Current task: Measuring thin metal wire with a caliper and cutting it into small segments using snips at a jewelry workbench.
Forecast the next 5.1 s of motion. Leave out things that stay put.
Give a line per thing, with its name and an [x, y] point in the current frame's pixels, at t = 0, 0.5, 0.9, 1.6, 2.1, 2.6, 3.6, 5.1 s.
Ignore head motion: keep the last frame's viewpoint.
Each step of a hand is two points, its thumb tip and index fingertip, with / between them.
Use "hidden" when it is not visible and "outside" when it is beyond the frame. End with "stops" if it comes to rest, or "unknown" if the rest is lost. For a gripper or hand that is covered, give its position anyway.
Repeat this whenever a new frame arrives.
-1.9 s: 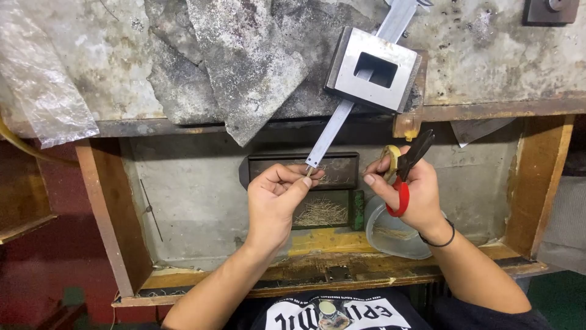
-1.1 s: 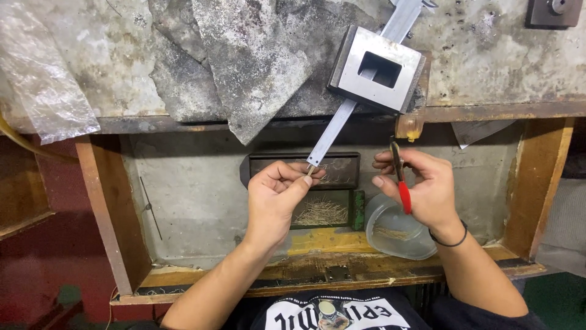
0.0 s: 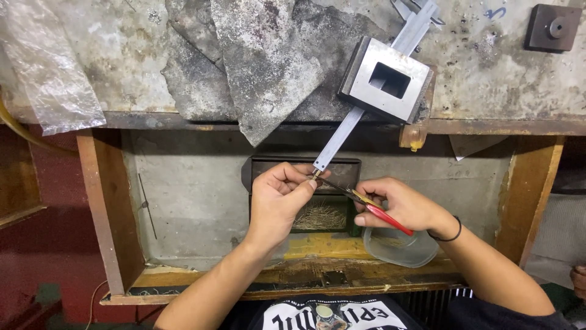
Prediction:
snips with red and yellow handles: [355, 196] [350, 194] [349, 195] [347, 209] [351, 206] [371, 202] [435, 197] [441, 220]
small bundle of thin gold wires: [315, 175] [314, 175] [313, 177] [308, 192] [308, 195] [300, 196] hidden hidden
left hand: [317, 182]/[314, 183] [317, 183]/[314, 183] [317, 184]/[314, 183] [311, 195]/[307, 196] [307, 200]/[302, 203] [298, 200]/[295, 201] [325, 218]/[322, 214] [317, 157]/[317, 144]
right hand: [353, 222]/[360, 212] [348, 220]/[358, 211] [348, 218]/[359, 212] [350, 228]/[367, 227] [350, 222]/[368, 222] [375, 222]/[396, 223] [424, 215]/[471, 220] [430, 220]/[465, 220]

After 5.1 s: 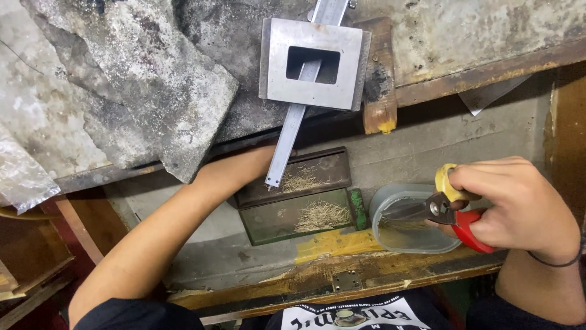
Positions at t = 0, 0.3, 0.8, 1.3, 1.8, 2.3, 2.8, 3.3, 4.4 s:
snips with red and yellow handles: [444, 208] [445, 212] [448, 200] [431, 184] [444, 187] [450, 185] [453, 177] [442, 172] [435, 177]
left hand: [295, 157]/[297, 140] [295, 153]/[294, 144] [282, 186]/[276, 183] [291, 150]/[282, 164] [271, 150]/[279, 155] [293, 145]/[265, 152] [301, 162]/[257, 172] [292, 203]/[293, 203] [314, 226]/[308, 226]
right hand: [430, 210]/[475, 204] [439, 208]/[486, 210] [433, 217]/[488, 207] [426, 203]/[479, 199] [477, 193]/[501, 206] [475, 192]/[510, 206] [444, 192]/[504, 198] [432, 188]/[491, 191] [425, 194]/[485, 193]

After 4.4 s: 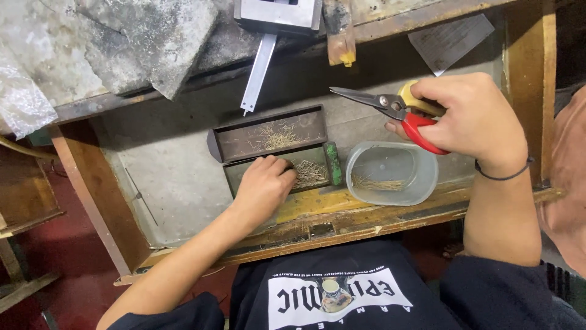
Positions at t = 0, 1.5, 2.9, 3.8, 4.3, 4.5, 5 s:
snips with red and yellow handles: [395, 106] [393, 108] [394, 94] [414, 112] [377, 141] [386, 140] [336, 143]
small bundle of thin gold wires: hidden hidden hidden [378, 165] [368, 155] [355, 161] [316, 164]
left hand: [293, 176]/[288, 177] [292, 192]/[306, 165] [377, 182]/[374, 186] [374, 169]/[375, 172] [367, 157]/[369, 153] [352, 150]/[353, 147] [311, 169]/[316, 165]
right hand: [387, 125]/[437, 115] [387, 128]/[440, 121] [409, 106]/[441, 106] [392, 142]/[406, 121] [384, 159]/[389, 144] [360, 167]/[373, 148] [313, 179]/[324, 152]

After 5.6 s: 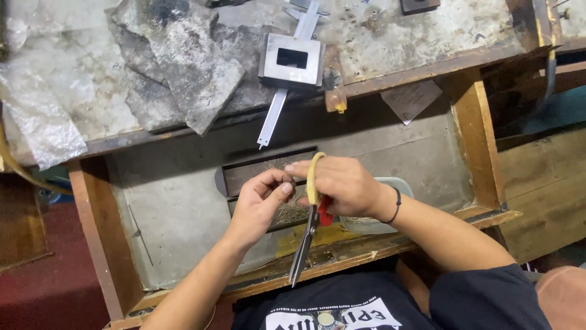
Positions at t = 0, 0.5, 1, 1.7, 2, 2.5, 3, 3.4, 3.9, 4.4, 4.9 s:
snips with red and yellow handles: [313, 213] [313, 209] [312, 207] [307, 211] [308, 211] [306, 210] [307, 208] [306, 208] [301, 210] [297, 211] [303, 210]
left hand: [289, 185]/[294, 185] [295, 185]/[298, 186] [294, 182]/[298, 180] [291, 180]/[297, 179] [292, 180]/[297, 178] [294, 182]/[300, 182] [295, 184]/[300, 171] [293, 184]/[290, 167] [288, 180]/[287, 173] stops
right hand: [292, 203]/[306, 193] [294, 199]/[305, 189] [292, 194]/[302, 185] [286, 204]/[297, 188] [287, 202]/[298, 187] [285, 201]/[298, 187] [287, 196]/[297, 184] [286, 192]/[296, 186] [282, 195]/[295, 185] [281, 190]/[291, 186] [284, 195]/[296, 187]

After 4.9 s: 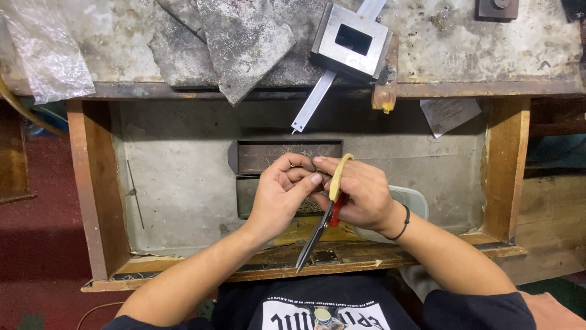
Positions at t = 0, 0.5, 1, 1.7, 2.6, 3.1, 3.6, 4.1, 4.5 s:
snips with red and yellow handles: [329, 212] [331, 209] [330, 208] [329, 212] [328, 210] [326, 210] [326, 210] [326, 210] [341, 197]
right hand: [310, 191]/[326, 186] [314, 185]/[328, 183] [314, 185]/[326, 182] [311, 187]/[325, 184] [314, 184]/[325, 183] [314, 181]/[322, 184] [312, 187]/[323, 183] [312, 188]/[322, 184] [316, 192]/[333, 176]

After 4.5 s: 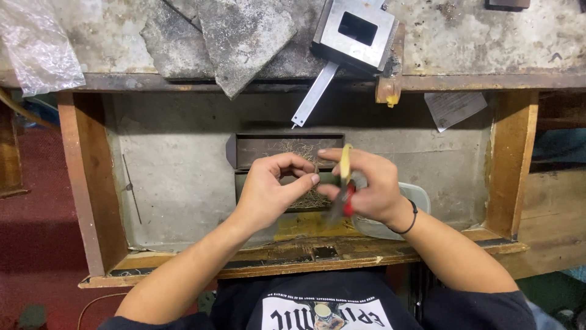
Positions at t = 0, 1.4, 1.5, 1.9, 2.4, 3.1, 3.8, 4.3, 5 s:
snips with red and yellow handles: [342, 194] [357, 159] [358, 158] [355, 161] [331, 201] [367, 164] [382, 123] stops
small bundle of thin gold wires: [317, 171] [322, 176] [323, 176] [322, 173] [321, 170] [286, 142] [270, 129] [269, 129] [274, 133]
left hand: [316, 179]/[316, 170] [319, 184]/[320, 181] [320, 183]/[321, 180] [322, 182]/[324, 176] [319, 173]/[320, 167] [288, 146]/[287, 143] [271, 135]/[268, 129] [271, 135]/[267, 130] [276, 139]/[272, 134]
right hand: [317, 188]/[334, 172] [326, 171]/[339, 159] [326, 171]/[339, 160] [324, 172]/[337, 161] [308, 182]/[320, 168] [383, 174]/[392, 166] [363, 135]/[363, 140] [314, 134]/[306, 140] [317, 137]/[313, 144]

